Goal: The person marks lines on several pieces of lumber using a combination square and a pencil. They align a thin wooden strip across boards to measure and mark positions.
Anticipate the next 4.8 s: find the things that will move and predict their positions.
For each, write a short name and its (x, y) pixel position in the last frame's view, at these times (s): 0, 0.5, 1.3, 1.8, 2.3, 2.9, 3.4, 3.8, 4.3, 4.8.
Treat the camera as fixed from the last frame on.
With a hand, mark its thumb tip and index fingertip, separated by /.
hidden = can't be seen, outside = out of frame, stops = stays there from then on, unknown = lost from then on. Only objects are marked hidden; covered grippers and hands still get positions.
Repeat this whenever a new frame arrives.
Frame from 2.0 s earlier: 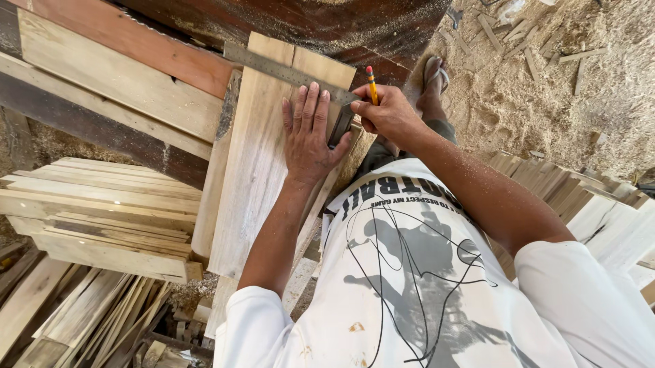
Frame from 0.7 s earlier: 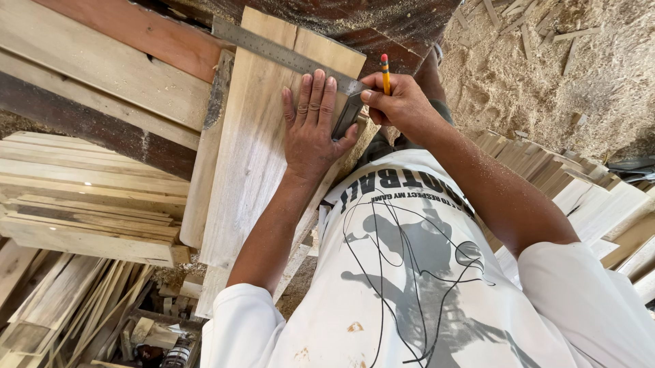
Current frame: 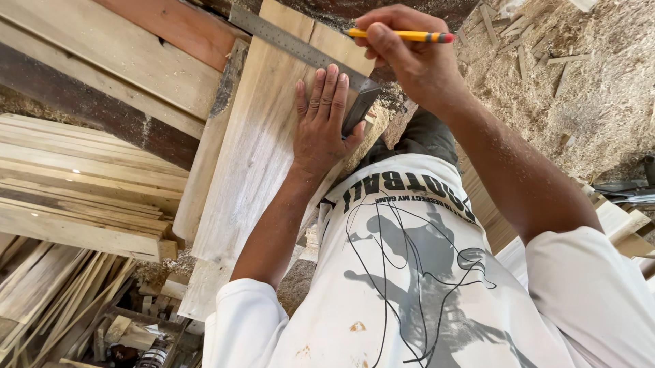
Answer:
yellow pencil: (401, 36) (337, 19) (320, 6) (309, 13) (296, 19) (447, 94) (407, 91) (352, 66) (327, 47) (306, 42)
metal try square: (319, 60) (317, 58) (319, 58) (316, 57) (308, 57) (322, 58) (319, 60) (303, 51) (290, 41) (274, 32)
right hand: (380, 26)/(366, 23) (321, 23)/(310, 14) (302, 8)/(289, 0) (290, 15)/(280, 7) (280, 23)/(271, 17) (426, 99)/(421, 98) (388, 94)/(375, 77) (332, 60)/(321, 49) (308, 41)/(293, 28) (294, 36)/(280, 21)

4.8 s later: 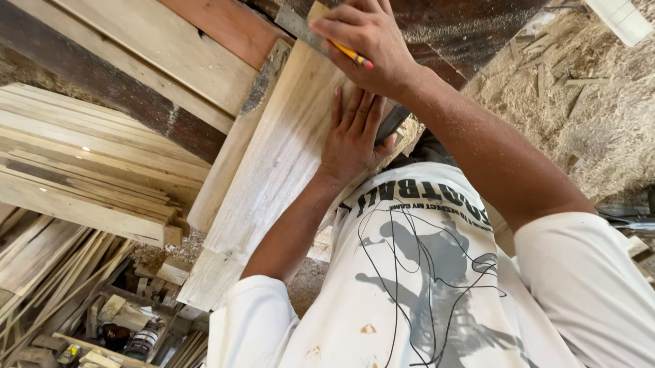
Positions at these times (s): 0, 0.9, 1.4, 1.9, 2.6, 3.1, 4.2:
yellow pencil: (348, 52) (546, 149) (475, 136) (448, 97) (502, 103) (487, 108) (440, 98)
metal try square: (315, 39) (364, 93) (363, 102) (339, 59) stops
left hand: (391, 132)/(379, 89) (374, 169)/(369, 147) (307, 95)/(312, 96) (289, 49)/(270, 24) (286, 51)/(274, 31) stops
right hand: (336, 45)/(325, 30) (540, 129)/(515, 133) (451, 136)/(440, 130) (427, 106)/(422, 104) (473, 107)/(465, 106) (460, 112)/(452, 111) (419, 104)/(413, 99)

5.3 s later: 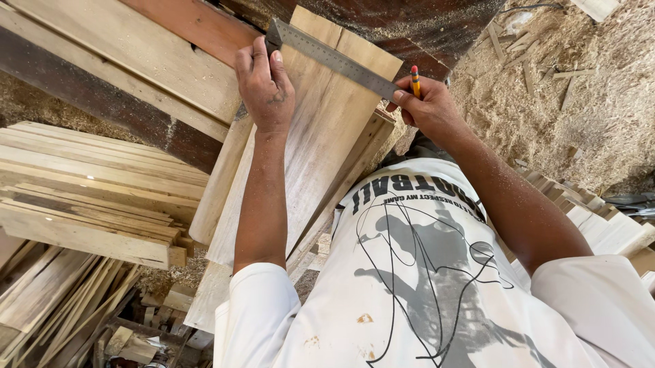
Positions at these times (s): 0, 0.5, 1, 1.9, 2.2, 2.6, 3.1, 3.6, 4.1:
yellow pencil: (416, 83) (491, 63) (435, 96) (377, 66) (386, 59) (345, 50) (342, 49) (341, 50) (468, 38)
metal try square: (323, 55) (325, 58) (326, 58) (317, 51) (320, 52) (310, 47) (308, 44) (305, 41) (317, 57)
left hand: (276, 52)/(263, 34) (276, 54)/(262, 35) (277, 55)/(263, 36) (279, 54)/(263, 36) (279, 53)/(264, 35) (280, 53)/(264, 36) (280, 51)/(264, 34) (278, 51)/(264, 34) (268, 59)/(258, 46)
right hand: (396, 92)/(390, 93) (479, 45)/(454, 57) (419, 94)/(415, 79) (363, 67)/(349, 54) (368, 54)/(357, 49) (334, 51)/(321, 38) (326, 50)/(314, 33) (324, 50)/(310, 30) (442, 35)/(432, 29)

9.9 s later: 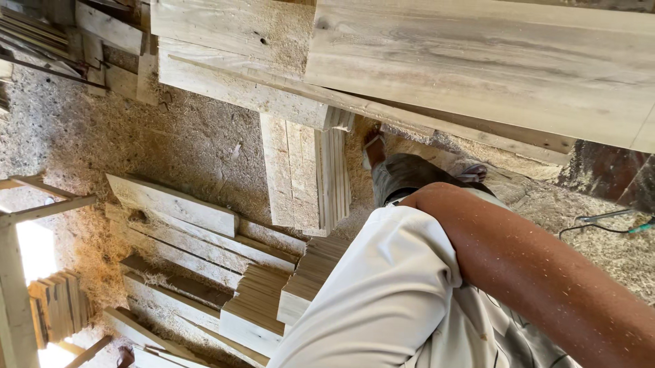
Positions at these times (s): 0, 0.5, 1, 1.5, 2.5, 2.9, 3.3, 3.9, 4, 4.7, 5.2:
wide pale wooden board: (486, 72) (486, 72) (486, 72) (473, 68) (462, 68) (429, 53) (458, 69) (451, 67) (450, 67) (455, 68) (436, 63)

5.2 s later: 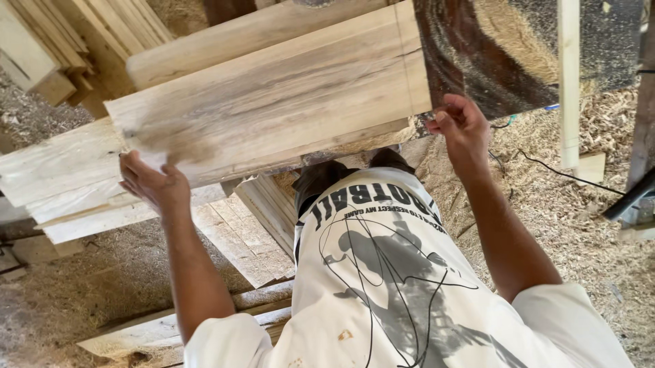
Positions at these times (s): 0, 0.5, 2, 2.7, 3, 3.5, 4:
wide pale wooden board: (274, 97) (274, 97) (275, 91) (260, 44) (265, 38) (268, 38) (263, 30)
wooden plank saw sled: (87, 172) (87, 172) (108, 183) (103, 168) (102, 165) (104, 167) (91, 164)
left hand: (165, 162)/(137, 148) (340, 168)/(343, 152) (295, 41)/(273, 17) outside outside outside outside
right hand: (445, 115)/(445, 102) (489, 249)/(512, 244) (329, 121)/(307, 96) (308, 70)/(290, 41) (308, 71)/(290, 40) (324, 74)/(312, 55) outside/(461, 22)

